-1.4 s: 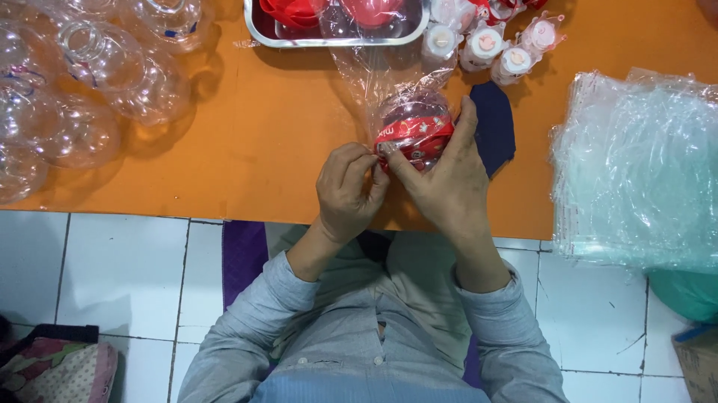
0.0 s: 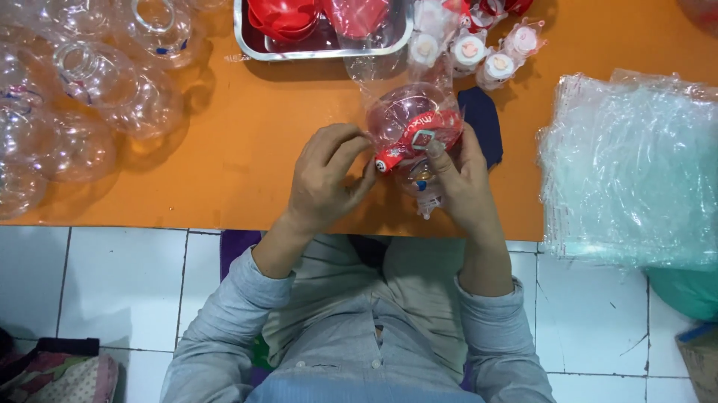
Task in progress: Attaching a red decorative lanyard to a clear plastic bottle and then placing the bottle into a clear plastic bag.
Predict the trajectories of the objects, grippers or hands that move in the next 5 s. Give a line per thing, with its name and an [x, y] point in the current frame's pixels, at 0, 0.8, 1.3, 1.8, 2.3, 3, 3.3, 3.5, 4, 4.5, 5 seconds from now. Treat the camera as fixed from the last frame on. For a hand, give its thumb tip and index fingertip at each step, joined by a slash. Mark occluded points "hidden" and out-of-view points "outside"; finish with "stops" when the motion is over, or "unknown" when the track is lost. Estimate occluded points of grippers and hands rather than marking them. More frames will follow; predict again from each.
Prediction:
clear bottle with red lanyard in a plastic bag: [416, 137] [421, 129] [426, 128] [433, 133] [452, 144] [412, 136] [386, 119] [387, 118] [408, 102] [432, 74] [435, 74]
left hand: [370, 153]/[372, 141] [383, 154]/[384, 152] [396, 162]/[391, 155] [393, 154]/[387, 125] [409, 169]/[412, 169] [410, 158]/[340, 92] [370, 123]/[366, 111] [393, 136]/[383, 114] [413, 139]/[320, 72] [405, 83]/[402, 80] [441, 65]/outside
right hand: [427, 147]/[431, 121] [448, 139]/[435, 124] [447, 141]/[435, 129] [448, 151]/[450, 120] [467, 168]/[471, 135] [408, 172]/[471, 116] [378, 178]/[457, 108] [374, 176]/[432, 113] [400, 158]/[473, 88] [413, 148]/[509, 72] [415, 153]/[490, 76]

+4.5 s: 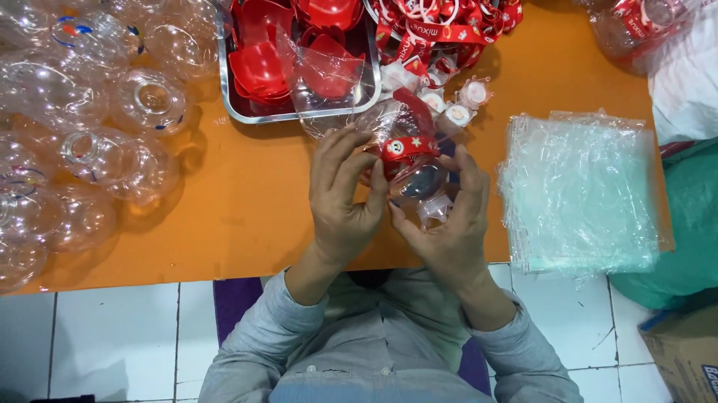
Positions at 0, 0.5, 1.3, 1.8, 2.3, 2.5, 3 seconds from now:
clear bottle with red lanyard in a plastic bag: [402, 150] [404, 152] [395, 132] [414, 135] [443, 138] [444, 140] [452, 138]
left hand: [381, 161]/[379, 159] [408, 148]/[382, 104] [448, 165]/[452, 157] [418, 166]/[423, 158] [412, 188]/[407, 185] [410, 185]/[401, 179] [427, 206]/[424, 197]
right hand: [392, 202]/[461, 149] [394, 206]/[447, 153] [399, 198]/[453, 157] [422, 183]/[505, 153] [440, 179]/[554, 156] [453, 181]/[535, 155] [461, 178]/[521, 157]

